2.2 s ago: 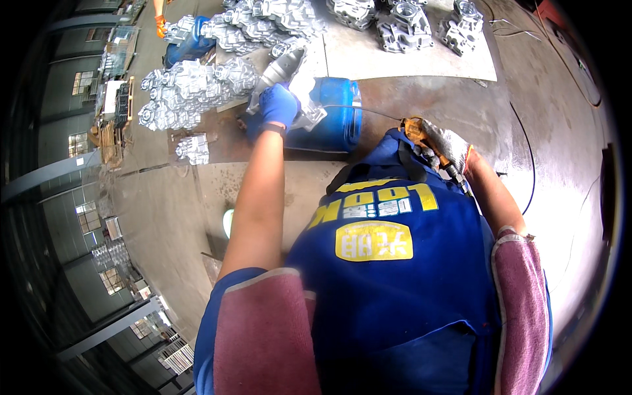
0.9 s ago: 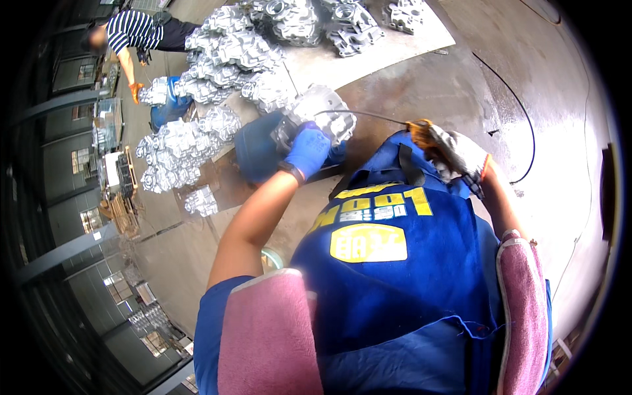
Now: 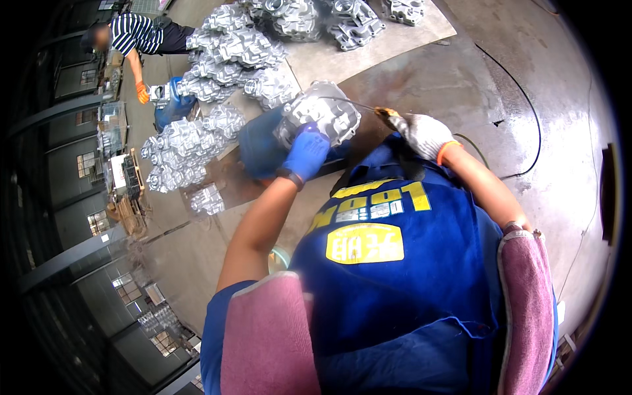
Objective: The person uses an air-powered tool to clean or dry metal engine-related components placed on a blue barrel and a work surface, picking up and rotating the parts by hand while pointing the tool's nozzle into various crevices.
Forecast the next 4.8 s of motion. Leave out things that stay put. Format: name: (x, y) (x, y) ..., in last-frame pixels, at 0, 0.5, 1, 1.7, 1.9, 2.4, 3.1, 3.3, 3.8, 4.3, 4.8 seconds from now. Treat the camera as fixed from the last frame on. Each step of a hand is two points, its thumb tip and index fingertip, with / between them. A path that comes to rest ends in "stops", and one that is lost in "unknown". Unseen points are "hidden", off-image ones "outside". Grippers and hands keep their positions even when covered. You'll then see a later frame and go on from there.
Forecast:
orange air blow gun: (395, 121) (390, 117) (401, 129) (423, 114) (393, 122) (397, 123) (357, 123) (416, 118) (420, 62) (322, 107) (302, 63)
shallow aluminium housing: (319, 117) (312, 113) (310, 113) (300, 128) (301, 127) (304, 128) (306, 127) (307, 127) (285, 124) (253, 154) (250, 157)
left hand: (321, 145)/(321, 146) (316, 149)/(317, 149) (317, 148)/(318, 150) (311, 167)/(315, 157) (312, 168)/(317, 159) (310, 167)/(315, 160) (315, 165)/(318, 159) (320, 160)/(322, 158) (290, 155)/(295, 147) (291, 153)/(273, 148) (290, 155)/(266, 148)
right hand: (391, 120)/(402, 131) (386, 109)/(402, 141) (400, 121)/(415, 139) (420, 94)/(430, 126) (388, 110)/(410, 137) (395, 119)/(411, 132) (354, 122)/(374, 128) (416, 109)/(432, 120) (421, 64)/(439, 67) (314, 105)/(333, 97) (293, 62)/(317, 76)

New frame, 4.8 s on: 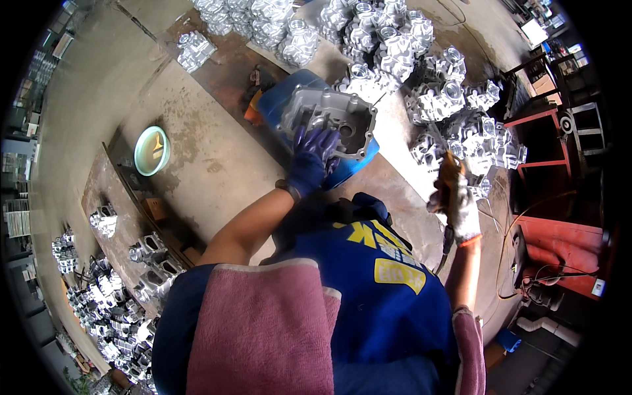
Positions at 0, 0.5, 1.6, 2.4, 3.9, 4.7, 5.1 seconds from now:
orange air blow gun: (450, 178) (447, 227) (386, 197) (372, 199) (382, 200) (388, 238) (378, 266)
shallow aluminium housing: (329, 122) (332, 123) (231, 112) (258, 78) (255, 82) stops
left hand: (336, 159)/(339, 133) (298, 113)/(291, 100) (212, 117)/(213, 108) (267, 95)/(262, 99) (252, 127)/(255, 130) (247, 145)/(250, 146) (281, 119)/(275, 116)
right hand: (455, 175)/(437, 185) (455, 220)/(434, 232) (394, 192)/(378, 206) (383, 187)/(364, 205) (394, 202)/(378, 191) (394, 244)/(379, 234) (393, 265)/(380, 253)

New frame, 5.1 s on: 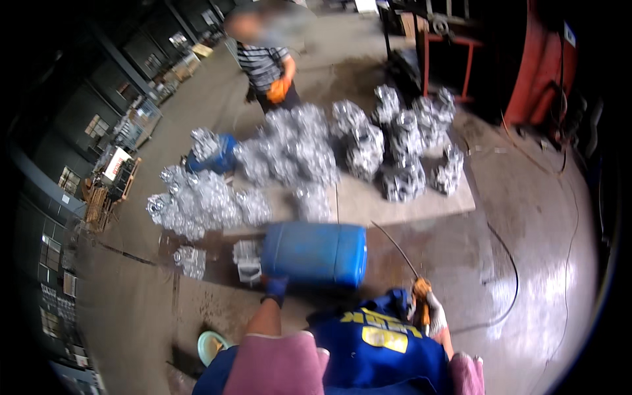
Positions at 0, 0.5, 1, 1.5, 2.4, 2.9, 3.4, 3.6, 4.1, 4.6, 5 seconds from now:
orange air blow gun: (423, 298) (439, 276) (439, 293) (428, 349) (407, 273) (467, 239) (403, 219) (447, 187) (485, 242) (450, 238) (450, 247)
tall aluminium housing with round collar: (404, 182) (404, 182) (404, 182) (406, 176) (359, 185) (339, 227) (338, 242) (333, 246) (343, 241) (341, 236) (343, 247)
left hand: (287, 271)/(282, 272) (320, 212)/(323, 213) (368, 176)/(366, 173) (414, 184)/(413, 173) (349, 182)/(350, 178) (333, 228)/(328, 220) (337, 247)/(328, 234) (324, 249)/(320, 241) (338, 240)/(333, 237) (330, 235)/(327, 237) (294, 234)/(300, 223)
right hand: (431, 287)/(416, 290) (447, 272)/(433, 276) (450, 287)/(434, 290) (435, 351)/(421, 351) (405, 272)/(410, 282) (464, 235)/(465, 247) (404, 215)/(410, 226) (446, 187)/(450, 198) (485, 226)/(478, 230) (459, 222)/(442, 237) (459, 235)/(445, 244)

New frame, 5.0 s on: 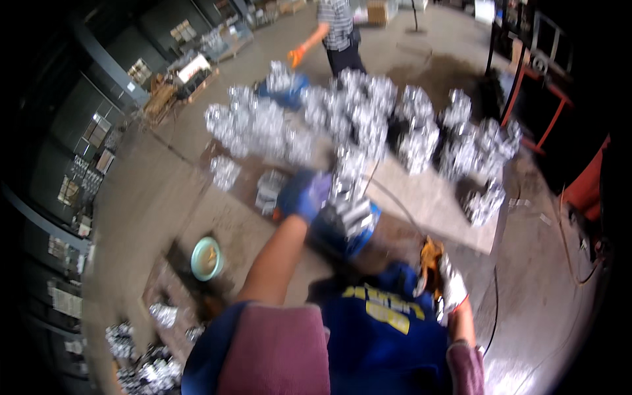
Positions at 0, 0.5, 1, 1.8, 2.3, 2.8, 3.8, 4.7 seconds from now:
orange air blow gun: (432, 262) (411, 260) (409, 259) (414, 275) (410, 262) (412, 262) (409, 266) (414, 284)
left hand: (313, 177)/(324, 171) (343, 187)/(343, 178) (353, 200)/(347, 198) (333, 212)/(335, 188) (335, 216)/(332, 187) (333, 217)/(330, 186) (333, 215)/(336, 188) (345, 197)/(333, 187)
right hand: (445, 255)/(430, 257) (415, 264)/(416, 273) (416, 259)/(407, 277) (422, 268)/(407, 280) (415, 253)/(404, 263) (419, 253)/(406, 260) (417, 260)/(400, 269) (422, 275)/(408, 286)

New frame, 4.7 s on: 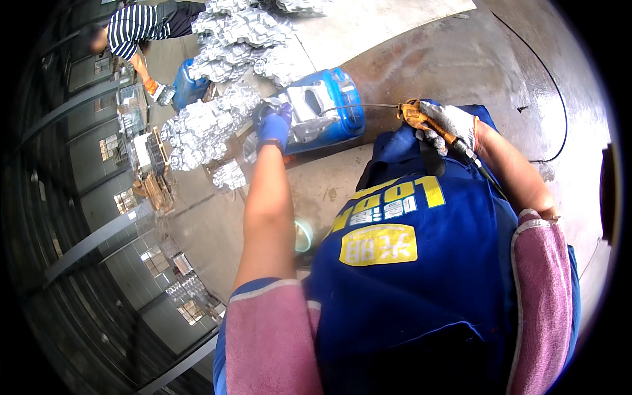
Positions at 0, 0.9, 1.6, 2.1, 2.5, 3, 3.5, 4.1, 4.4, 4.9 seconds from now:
orange air blow gun: (423, 118) (416, 119) (408, 103) (394, 95) (393, 98) (401, 106) (411, 101) (396, 117) (397, 118) (404, 115)
left hand: (287, 105)/(273, 109) (286, 108)/(272, 110) (288, 107)/(273, 109) (287, 107)/(271, 111) (287, 106)/(274, 110) (284, 97)/(273, 108) (293, 121)/(281, 111) (296, 126)/(281, 115) stops
right hand: (421, 101)/(419, 126) (415, 103)/(412, 127) (407, 88)/(407, 112) (392, 82)/(394, 107) (393, 86)/(395, 113) (402, 110)/(421, 129) (415, 87)/(407, 111) (396, 102)/(390, 123) (396, 103)/(395, 126) (405, 103)/(405, 127)

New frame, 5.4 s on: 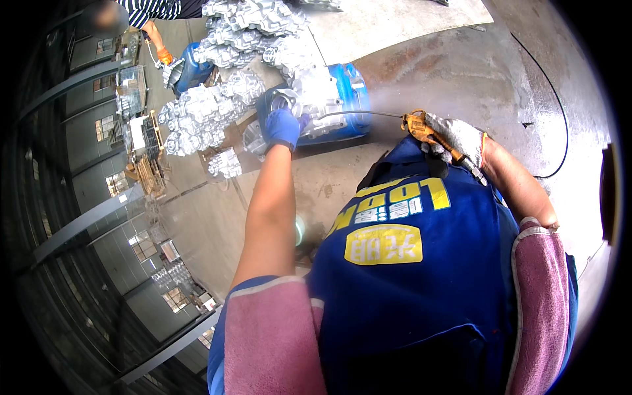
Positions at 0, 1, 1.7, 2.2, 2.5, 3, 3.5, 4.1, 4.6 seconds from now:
orange air blow gun: (425, 131) (419, 132) (414, 124) (422, 130) (429, 117) (409, 116) (409, 117) (407, 119) (427, 117)
left hand: (306, 116)/(288, 109) (306, 115)/(291, 110) (306, 115)/(290, 110) (305, 115)/(290, 111) (308, 118)/(291, 113) (309, 123)/(294, 118) (308, 123)/(294, 119) (310, 123)/(295, 119) (309, 130)/(299, 126)
right hand: (427, 115)/(424, 139) (422, 115)/(418, 138) (420, 110)/(417, 134) (425, 119)/(424, 141) (431, 103)/(422, 127) (412, 101)/(399, 119) (410, 102)/(397, 120) (406, 105)/(399, 124) (426, 102)/(424, 129)

